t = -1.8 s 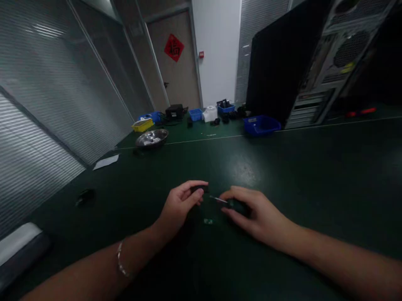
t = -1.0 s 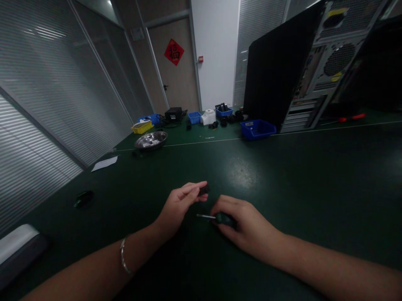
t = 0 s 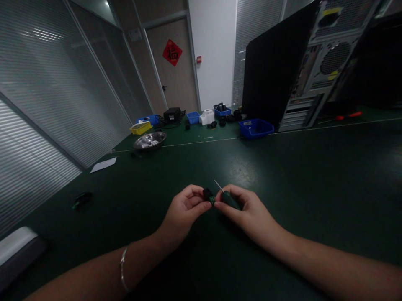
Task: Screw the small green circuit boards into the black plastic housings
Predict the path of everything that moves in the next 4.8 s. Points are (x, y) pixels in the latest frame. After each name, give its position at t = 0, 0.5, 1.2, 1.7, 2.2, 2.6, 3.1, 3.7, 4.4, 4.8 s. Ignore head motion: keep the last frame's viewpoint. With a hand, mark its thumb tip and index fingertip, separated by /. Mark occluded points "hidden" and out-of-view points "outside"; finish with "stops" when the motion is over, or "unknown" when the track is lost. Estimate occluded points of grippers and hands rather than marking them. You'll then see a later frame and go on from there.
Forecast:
black plastic housing: (207, 195) (210, 198) (205, 197) (199, 193) (197, 192) (196, 193) (198, 195) (200, 195) stops
small green circuit board: (212, 200) (213, 202) hidden hidden (196, 192) (197, 193) stops
left hand: (213, 204)/(209, 196) (215, 209)/(211, 198) (207, 197)/(213, 190) (198, 189)/(207, 187) (203, 197)/(207, 183) (204, 198)/(203, 190) (205, 197)/(205, 191) (203, 195)/(206, 192) (204, 196)/(204, 190) (206, 200)/(201, 187)
right hand: (216, 203)/(217, 204) (216, 206)/(218, 204) (214, 206)/(215, 206) (216, 207)/(216, 207) (220, 201)/(209, 190) (220, 204)/(207, 194) (220, 205)/(207, 195) (220, 205)/(207, 193) (219, 206)/(206, 195) (220, 203)/(207, 191)

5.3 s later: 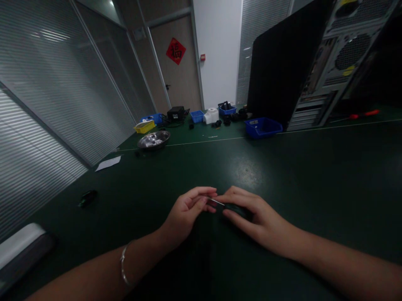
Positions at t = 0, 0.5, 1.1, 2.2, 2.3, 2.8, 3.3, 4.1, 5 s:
green-handled screwdriver: (234, 209) (234, 202) (236, 199) (234, 204) stops
black plastic housing: hidden hidden (211, 200) (214, 205) (212, 203) (204, 194) (204, 198) (207, 200) (204, 198)
small green circuit board: hidden hidden (210, 201) (214, 204) (212, 203) (202, 192) (205, 197) stops
left hand: (209, 198)/(217, 192) outside (209, 196)/(213, 197) (212, 213)/(219, 194) (211, 213)/(215, 194) (207, 198)/(203, 188) (210, 202)/(211, 193) (208, 198)/(209, 192) (210, 204)/(206, 192)
right hand: (227, 213)/(210, 201) (228, 204)/(216, 197) (229, 204)/(218, 194) (227, 207)/(212, 194) (227, 206)/(213, 193) (228, 207)/(213, 193) (229, 211)/(212, 196) (226, 210)/(211, 195) (229, 208)/(215, 197)

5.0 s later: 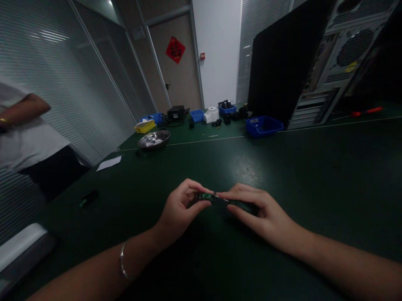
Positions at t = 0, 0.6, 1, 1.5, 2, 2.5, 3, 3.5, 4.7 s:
green-handled screwdriver: (236, 204) (245, 186) (246, 206) (242, 211) (245, 220) (240, 245) (239, 253) (237, 250) (240, 214)
black plastic housing: (205, 197) (206, 195) (203, 191) (215, 203) (215, 209) (220, 224) (221, 223) (222, 223) (120, 168)
small green circuit board: (205, 197) (236, 216) (236, 216) (222, 207) (222, 215) hidden hidden hidden hidden
left hand: (211, 203)/(206, 191) (210, 202)/(205, 194) (209, 198)/(209, 184) (220, 213)/(221, 196) (214, 202)/(219, 196) (221, 223)/(231, 212) (225, 244)/(235, 210) (226, 246)/(235, 209) (118, 158)/(120, 157)
right hand: (230, 207)/(215, 196) (236, 194)/(233, 187) (245, 222)/(239, 216) (237, 212)/(227, 210) (238, 220)/(227, 219) (241, 236)/(229, 235) (244, 244)/(231, 244) (241, 242)/(237, 244) (239, 217)/(221, 209)

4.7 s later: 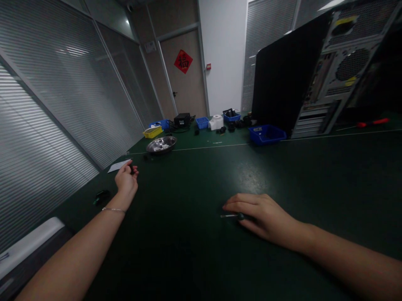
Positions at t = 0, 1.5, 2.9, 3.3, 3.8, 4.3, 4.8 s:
green-handled screwdriver: (241, 217) (239, 209) (238, 216) (238, 215) (240, 207) stops
black plastic housing: (131, 170) (212, 203) (212, 195) (217, 201) stops
left hand: (130, 161)/(131, 160) (216, 210)/(221, 203) (212, 200)/(209, 191) (215, 203)/(218, 198) (214, 202)/(217, 195) (213, 206)/(218, 198) (213, 203)/(215, 195)
right hand: (240, 219)/(223, 211) (235, 212)/(219, 202) (234, 220)/(216, 210) (233, 219)/(215, 209) (236, 210)/(218, 198) stops

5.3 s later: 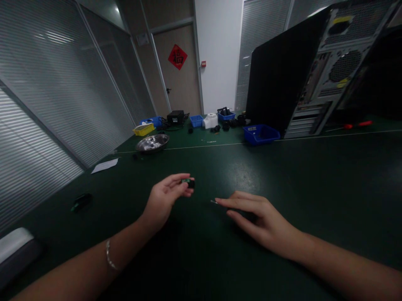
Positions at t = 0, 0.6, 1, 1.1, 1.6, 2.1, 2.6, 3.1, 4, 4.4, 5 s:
green-handled screwdriver: (236, 210) (241, 213) (240, 213) (241, 213) (241, 213) (238, 212) (236, 217) (231, 220) (238, 210) (237, 218) (236, 219)
black plastic housing: (188, 182) (137, 160) hidden hidden hidden hidden hidden hidden hidden hidden hidden
black plastic housing: hidden hidden (138, 166) (139, 167) (139, 166) (147, 167) (216, 218) (214, 223) (216, 220) (216, 222) (217, 225)
left hand: (186, 184)/(188, 176) (129, 162)/(130, 160) (129, 160)/(132, 159) (131, 161)/(133, 159) (136, 167)/(137, 162) (144, 165)/(146, 162) (214, 210)/(215, 209) (215, 212)/(218, 215) (214, 216)/(223, 211) (217, 217)/(222, 216) (218, 219)/(221, 217)
right hand: (231, 214)/(214, 201) (232, 216)/(216, 203) (232, 216)/(216, 204) (232, 216)/(217, 205) (232, 217)/(218, 208) (230, 215)/(216, 207) (222, 225)/(220, 218) (223, 227)/(216, 224) (229, 217)/(226, 219) (228, 224)/(225, 228) (228, 224)/(225, 228)

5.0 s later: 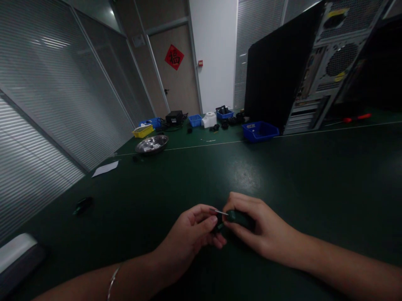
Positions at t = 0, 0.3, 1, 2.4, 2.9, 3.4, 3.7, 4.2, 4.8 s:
green-handled screwdriver: (237, 217) (236, 216) (236, 214) (235, 216) (237, 217) (238, 203) (233, 208) (234, 210) (234, 214)
black plastic housing: (218, 223) (218, 223) (221, 225) (113, 171) (150, 167) (204, 195) (206, 200) (204, 200) (204, 205)
left hand: (219, 218)/(222, 216) (219, 219)/(221, 217) (222, 224)/(228, 220) (116, 164)/(116, 163) (148, 163)/(152, 161) (204, 191)/(212, 187) (212, 205)/(218, 192) (209, 203)/(215, 196) (208, 206)/(214, 201)
right hand: (229, 222)/(226, 227) (231, 224)/(227, 226) (227, 219)/(224, 222) (226, 227)/(218, 218) (227, 228)/(218, 218) (232, 205)/(222, 193) (229, 209)/(216, 195) (228, 213)/(214, 201) (228, 218)/(212, 206)

